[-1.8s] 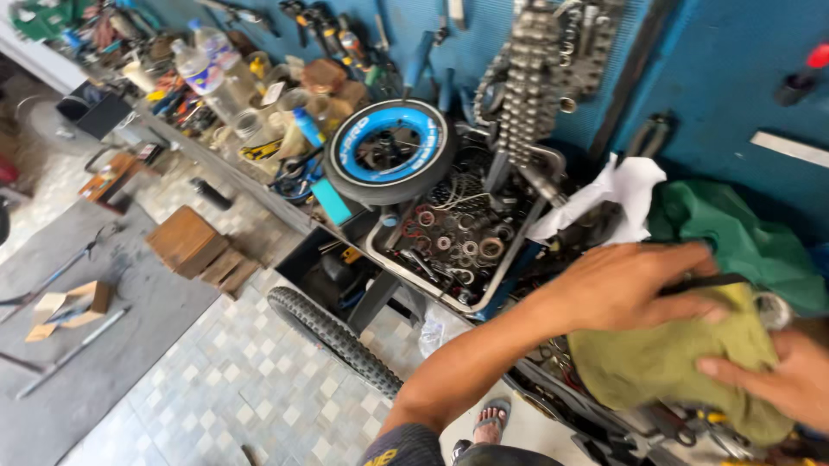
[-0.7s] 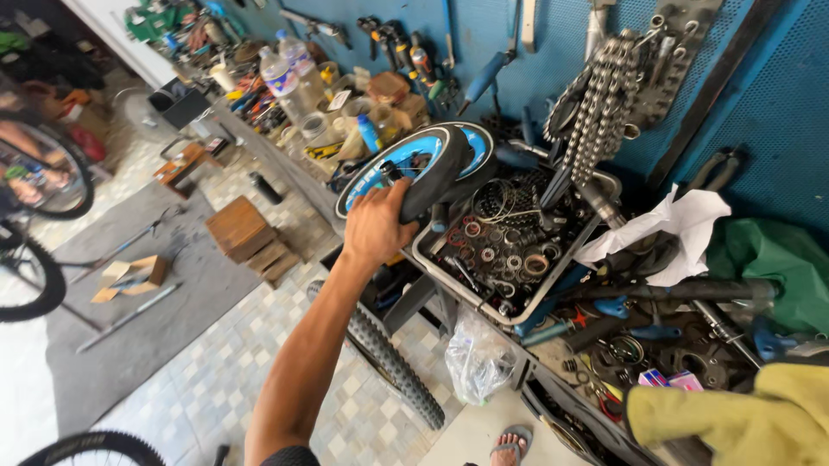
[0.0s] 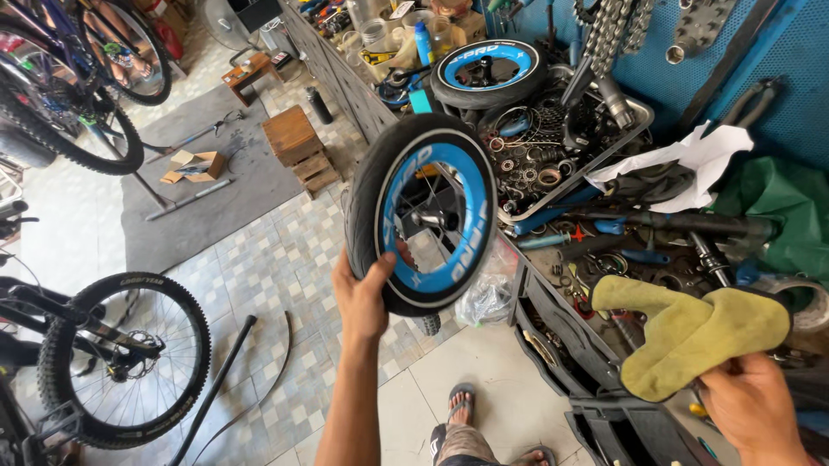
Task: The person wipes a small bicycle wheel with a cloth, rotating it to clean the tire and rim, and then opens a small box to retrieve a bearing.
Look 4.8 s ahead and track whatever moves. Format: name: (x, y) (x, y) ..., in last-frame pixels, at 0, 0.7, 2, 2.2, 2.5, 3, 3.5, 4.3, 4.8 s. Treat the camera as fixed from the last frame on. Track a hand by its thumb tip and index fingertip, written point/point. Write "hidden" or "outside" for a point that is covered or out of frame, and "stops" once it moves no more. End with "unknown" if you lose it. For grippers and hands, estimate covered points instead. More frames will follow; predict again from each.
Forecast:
small bicycle wheel with blue rim: (425, 215) (492, 314) (432, 309) (445, 307) (417, 279) (429, 303) (426, 355) (404, 298) (479, 356)
yellow-green and grey cloth: (686, 334) (543, 286) (614, 270) (521, 276) (401, 334) (402, 289) (423, 238) (487, 338) (440, 397)
left hand: (392, 254)/(389, 236) (495, 381)/(472, 346) (367, 322)/(387, 304) (384, 319)/(407, 303) (324, 313)/(368, 292) (366, 330)/(384, 303) (362, 342)/(392, 310) (341, 325)/(365, 288) (413, 364)/(421, 332)
right hand: (702, 359)/(701, 335) (535, 286)/(539, 269) (637, 261)/(640, 232) (501, 276)/(491, 258) (392, 410)/(396, 373) (361, 361)/(378, 312) (425, 276)/(424, 263) (488, 301)/(500, 296) (428, 327)/(442, 321)

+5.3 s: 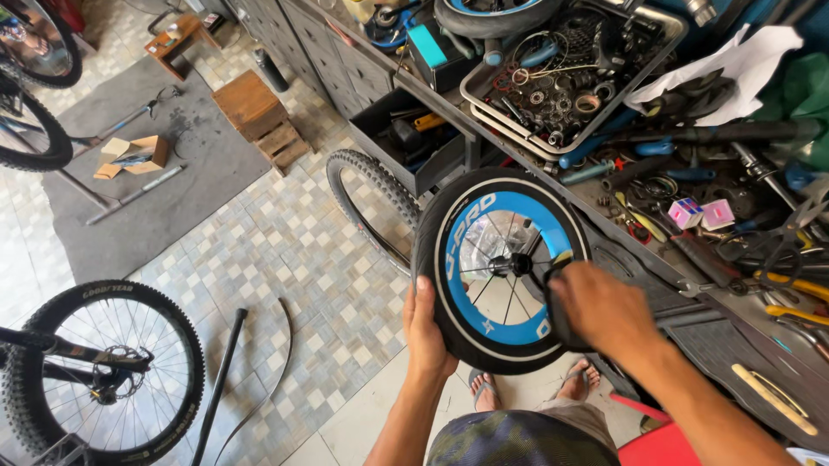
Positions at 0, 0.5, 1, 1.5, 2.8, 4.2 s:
small bicycle wheel with blue rim: (501, 269) (498, 244) (514, 244) (594, 245) (506, 195) (535, 221)
yellow-green and grey cloth: (563, 300) (505, 340) (550, 281) (564, 263) (525, 254) (556, 328)
left hand: (421, 281)/(442, 270) (408, 275)/(430, 258) (491, 290)/(474, 273) (463, 280)/(416, 238) (504, 282)/(470, 259) (524, 303)/(491, 271)
right hand: (553, 283)/(571, 279) (501, 331)/(521, 311) (566, 270)/(571, 242) (541, 271)/(549, 241) (521, 223)/(543, 210) (532, 269)/(543, 264)

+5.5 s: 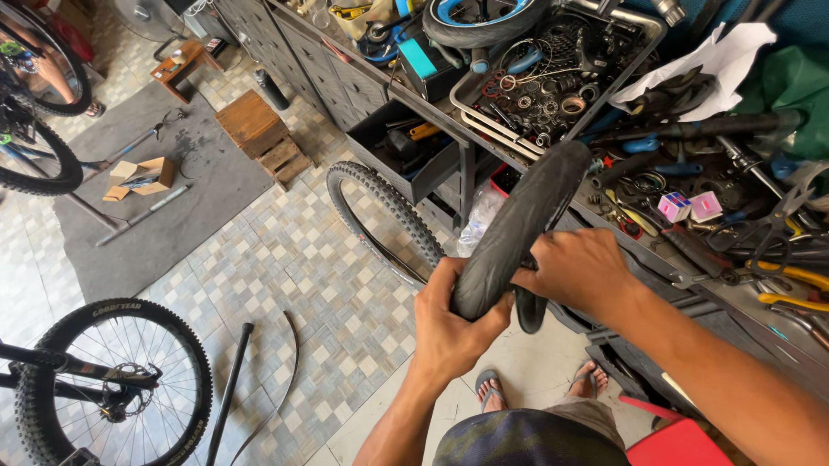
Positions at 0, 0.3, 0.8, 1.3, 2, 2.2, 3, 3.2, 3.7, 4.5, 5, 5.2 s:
small bicycle wheel with blue rim: (521, 230) (501, 233) (486, 224) (449, 206) (465, 195) (457, 183) (468, 180) (464, 184) (513, 210) (457, 196) (480, 219) (474, 185)
yellow-green and grey cloth: (528, 298) (521, 265) (622, 251) (527, 300) (515, 283) (577, 287) (678, 277) (651, 293) (552, 337) (637, 243) (528, 220) (525, 228)
left hand: (508, 295)/(480, 274) (475, 277)/(455, 260) (396, 254)/(423, 242) (400, 289)/(384, 249) (444, 282)/(416, 255) (416, 273)/(392, 234) (440, 266)/(416, 245) (443, 270)/(416, 248) (490, 301)/(489, 270) (422, 256)/(428, 233) (455, 274)/(450, 251) (458, 271)/(447, 254)
right hand: (510, 271)/(536, 247) (510, 273)/(511, 237) (652, 236)/(640, 194) (533, 273)/(521, 248) (511, 263)/(504, 237) (537, 255)/(533, 226) (529, 264)/(524, 229) (553, 244)/(542, 211) (635, 227)/(561, 233) (633, 223)/(643, 198) (549, 235)/(513, 227) (529, 245)/(505, 222)

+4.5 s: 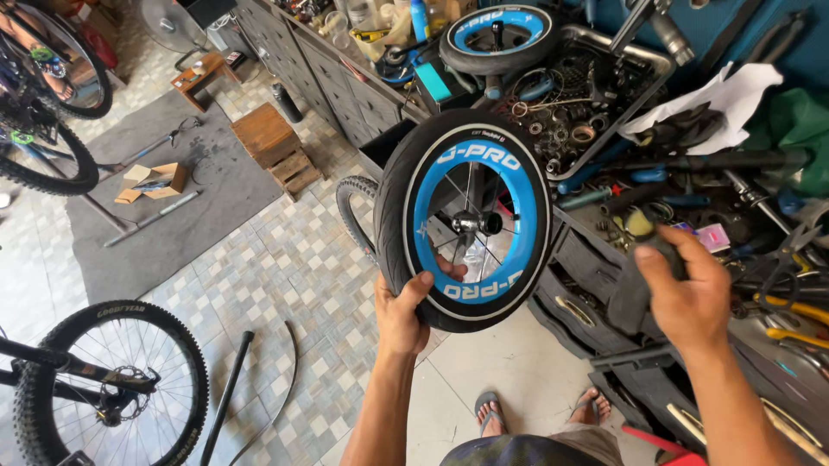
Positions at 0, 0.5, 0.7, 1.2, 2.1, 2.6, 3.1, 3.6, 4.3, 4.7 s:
small bicycle wheel with blue rim: (464, 220) (487, 244) (482, 211) (439, 192) (455, 194) (485, 205) (499, 215) (507, 218) (520, 236) (476, 230)
yellow-green and grey cloth: (641, 272) (533, 246) (529, 253) (565, 305) (558, 309) (523, 255) (522, 274) (543, 237) (531, 274) (569, 233)
left hand: (428, 278)/(434, 256) (461, 298)/(456, 275) (464, 296)/(454, 278) (417, 256)/(420, 243) (438, 285)/(437, 258) (465, 300)/(468, 279) (493, 311)/(480, 286) (499, 310)/(484, 268) (500, 318)/(491, 260) (465, 296)/(457, 272)
right hand: (637, 252)/(646, 227) (554, 261)/(518, 252) (534, 270)/(510, 247) (582, 256)/(548, 230) (549, 235)/(543, 210) (515, 249)/(532, 201) (546, 195)/(545, 202) (537, 270)/(522, 242) (525, 282)/(526, 256) (577, 208)/(595, 191)

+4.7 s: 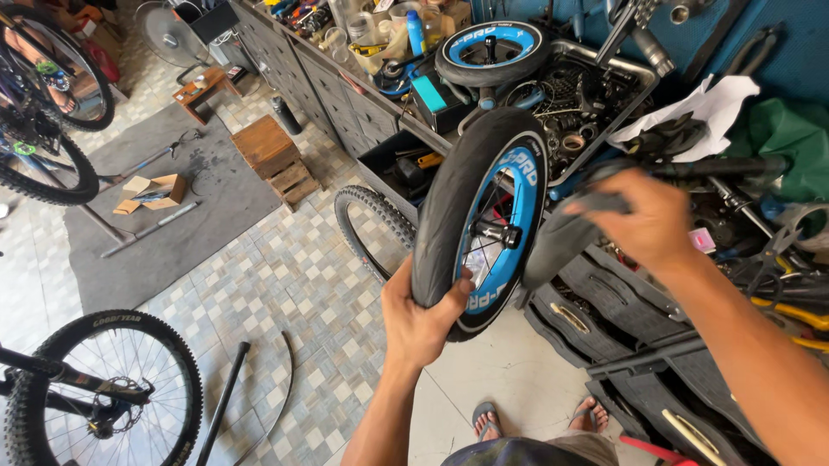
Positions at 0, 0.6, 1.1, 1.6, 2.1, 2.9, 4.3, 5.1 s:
small bicycle wheel with blue rim: (481, 223) (483, 200) (472, 196) (450, 189) (455, 196) (451, 209) (454, 231) (445, 220)
yellow-green and grey cloth: (570, 230) (572, 235) (501, 276) (544, 227) (510, 280) (465, 306) (515, 191) (469, 288)
left hand: (469, 285)/(461, 263) (429, 278)/(445, 251) (399, 278)/(413, 242) (369, 268)/(404, 242) (383, 261)/(408, 246) (403, 265)/(414, 254) (433, 281)/(430, 268) (430, 263)/(427, 252)
right hand: (577, 207)/(596, 190) (581, 234)/(597, 182) (500, 295)/(504, 271) (554, 253)/(541, 229) (509, 280)/(498, 251) (468, 297)/(442, 270) (512, 185)/(517, 172) (459, 273)/(464, 251)

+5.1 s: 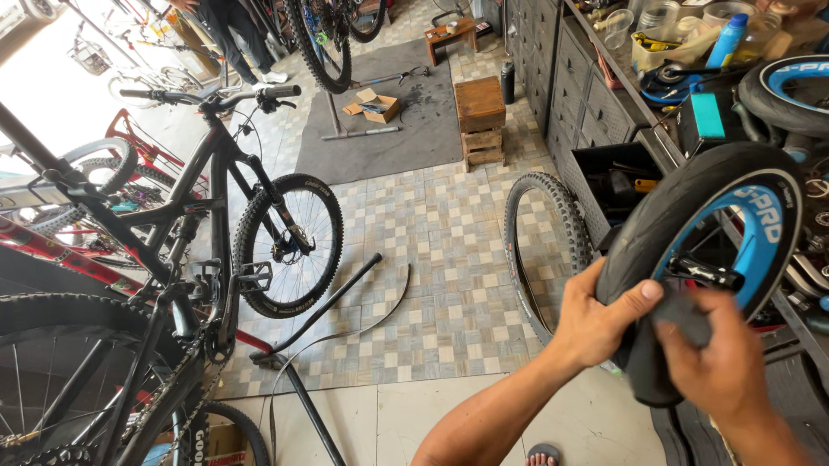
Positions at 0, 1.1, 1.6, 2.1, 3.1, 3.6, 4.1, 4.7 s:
small bicycle wheel with blue rim: (702, 256) (657, 242) (655, 249) (688, 256) (689, 259) (695, 271) (731, 317) (730, 343)
yellow-green and grey cloth: (667, 339) (733, 335) (721, 334) (755, 376) (664, 369) (700, 394) (724, 335) (763, 267)
left hand: (656, 290)/(645, 275) (567, 248)/(584, 252) (553, 245)/(583, 264) (581, 252)/(603, 274) (582, 252)/(605, 268) (585, 252)/(609, 273) (646, 300)/(644, 296) (646, 325)/(654, 317)
right hand: (665, 317)/(687, 299) (746, 319)/(730, 290) (731, 334)/(733, 298) (736, 361)/(744, 326) (677, 376)/(657, 344) (717, 396)/(684, 365) (721, 291)/(705, 273) (761, 275)/(791, 245)

